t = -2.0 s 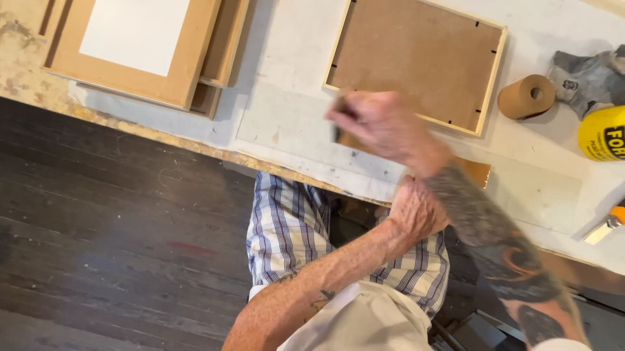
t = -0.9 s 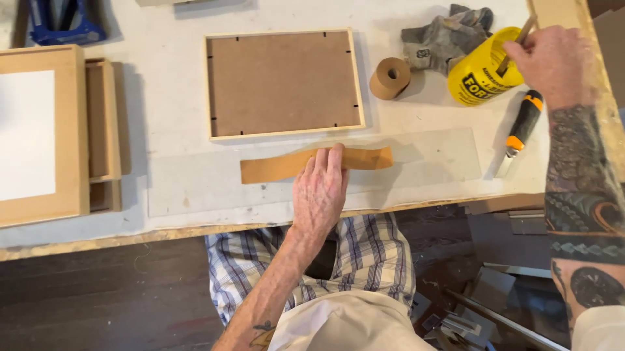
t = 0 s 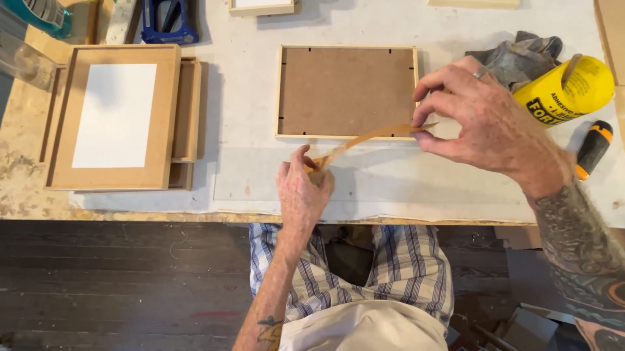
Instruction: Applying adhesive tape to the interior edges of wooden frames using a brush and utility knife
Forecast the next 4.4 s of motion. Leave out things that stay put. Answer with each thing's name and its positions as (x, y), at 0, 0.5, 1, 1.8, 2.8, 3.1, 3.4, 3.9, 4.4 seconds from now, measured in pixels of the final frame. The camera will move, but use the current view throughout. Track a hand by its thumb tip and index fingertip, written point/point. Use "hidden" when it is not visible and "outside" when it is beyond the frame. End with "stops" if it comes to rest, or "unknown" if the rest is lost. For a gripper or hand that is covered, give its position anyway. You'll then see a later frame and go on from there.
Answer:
strip of brown paper tape: (363, 137) (352, 120) (349, 125) stops
left hand: (325, 173)/(308, 148) (286, 121)/(283, 101) (288, 123)/(289, 104) (288, 122)/(288, 104) (286, 122)/(287, 104) stops
right hand: (417, 134)/(422, 125) (415, 121)/(422, 128) (408, 129)/(415, 136) (407, 131)/(419, 130) (410, 135)/(424, 122) stops

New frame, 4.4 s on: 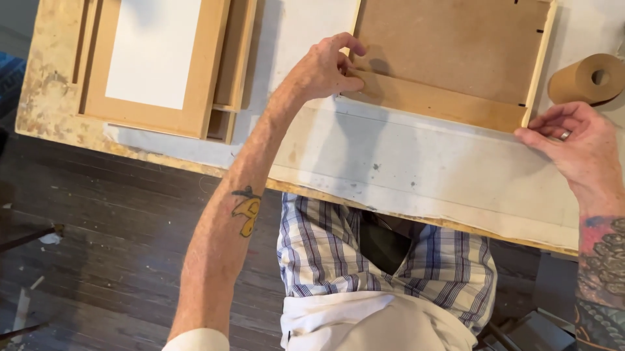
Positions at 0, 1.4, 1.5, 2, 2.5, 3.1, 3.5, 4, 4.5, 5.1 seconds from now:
left hand: (354, 85)/(360, 60) (352, 93)/(363, 57) (353, 93)/(362, 57) (398, 129)/(406, 111) (405, 113)/(396, 117) (409, 105)/(397, 113) (410, 104)/(398, 114) (401, 109)/(397, 112) (345, 102)/(344, 100) (577, 311)/(582, 210)
right hand: (516, 133)/(543, 118) (520, 133)/(544, 119) (519, 134)/(544, 120) (424, 145)/(419, 122) (421, 120)/(425, 111) (424, 113)/(427, 113) (424, 113)/(429, 115) (411, 112)/(408, 107) (507, 137)/(508, 135) outside

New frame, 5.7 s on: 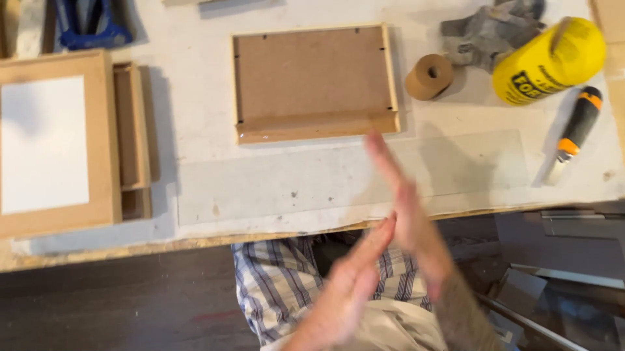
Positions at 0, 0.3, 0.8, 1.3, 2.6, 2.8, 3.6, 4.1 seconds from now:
left hand: (375, 269)/(394, 225) (255, 155)/(235, 142) (244, 151)/(239, 149) (242, 150)/(240, 150) (245, 154)/(244, 146) (247, 153)/(243, 146) (240, 152)/(240, 144) (240, 149)/(239, 147)
right hand: (406, 188)/(369, 144) (389, 125)/(408, 104) (388, 125)/(391, 121) (344, 134)/(338, 127) (382, 133)/(384, 125) (379, 132)/(380, 123) (309, 147)/(305, 136) (381, 132)/(380, 126)

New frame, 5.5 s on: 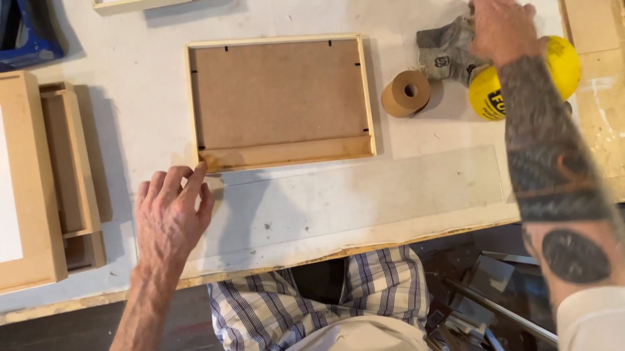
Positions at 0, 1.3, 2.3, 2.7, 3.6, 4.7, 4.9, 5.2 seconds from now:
crumpled gray rag: (455, 51) (266, 110) (234, 113) (310, 114) (387, 87) (325, 108) (234, 113) (231, 115)
left hand: (206, 186)/(200, 165) (284, 196)/(241, 166) (284, 202)/(233, 169) (286, 200)/(240, 170) (283, 202)/(237, 172) (293, 208)/(237, 172) (291, 207)/(233, 171) (286, 208)/(230, 171)
right hand: (474, 46)/(471, 11) (242, 149)/(217, 151) (209, 160)/(196, 163) (295, 148)/(279, 157) (377, 139)/(365, 144) (303, 151)/(289, 157) (210, 163)/(196, 165) (202, 167)/(192, 166)

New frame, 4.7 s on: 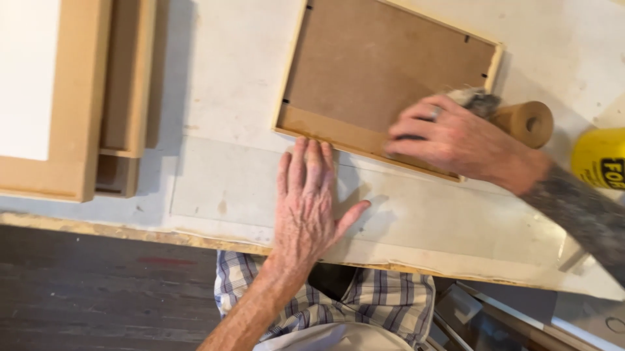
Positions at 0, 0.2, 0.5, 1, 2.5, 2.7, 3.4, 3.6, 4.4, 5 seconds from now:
light wooden frame with brown backing board: (389, 80) (389, 80) (389, 80) (389, 80) (389, 80) (389, 80) (389, 80) (389, 80) (383, 68) (378, 85)
crumpled gray rag: (457, 109) (358, 76) (359, 78) (545, 140) (329, 134) (364, 147) (575, 107) stops
left hand: (371, 204)/(325, 143) (371, 203)/(324, 140) (367, 201)/(324, 140) (361, 204)/(320, 147) (278, 139)/(290, 87) (266, 148)/(278, 87) (375, 195)/(371, 177) (385, 173)/(369, 173) outside (400, 36)/outside
right hand: (408, 147)/(389, 147) (304, 123)/(288, 120) (296, 125)/(286, 120) (484, 171)/(457, 165) (286, 143)/(280, 138) (356, 160)/(339, 152) (479, 26)/outside (387, 4)/outside (433, 169)/(402, 162) (427, 199)/(402, 179)

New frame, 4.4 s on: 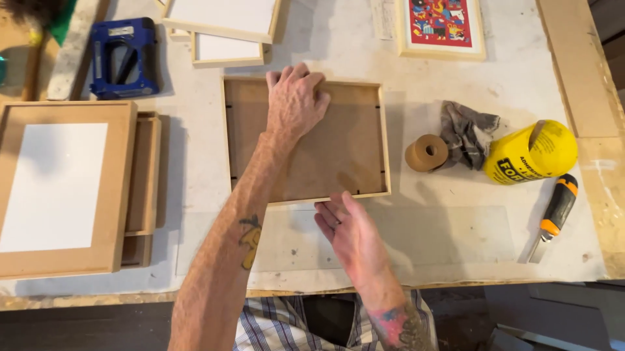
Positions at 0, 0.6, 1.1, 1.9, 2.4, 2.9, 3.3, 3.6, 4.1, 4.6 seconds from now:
light wooden frame with brown backing board: (307, 140) (319, 152) stops
roll of brown paper tape: (427, 153) (427, 153) (427, 153) (427, 153) (427, 153) (430, 157) (379, 189) (301, 183) (288, 182) (293, 181)
left hand: (320, 91)/(317, 92) (321, 118)/(320, 94) (251, 140)/(240, 113) (245, 143)/(239, 121) (363, 130)/(371, 119) (411, 176)/(450, 138) (390, 198)/(362, 171) (256, 189)/(252, 174) (258, 197)/(253, 196) (252, 202)/(253, 193)
right hand: (346, 195)/(332, 198) (352, 219)/(337, 209) (357, 202)/(386, 170) (284, 101)/(253, 89) (400, 270)/(385, 265) (456, 233)/(447, 225) (367, 200)/(385, 170) (292, 204)/(298, 166) (284, 206)/(285, 166) (288, 205)/(287, 166)

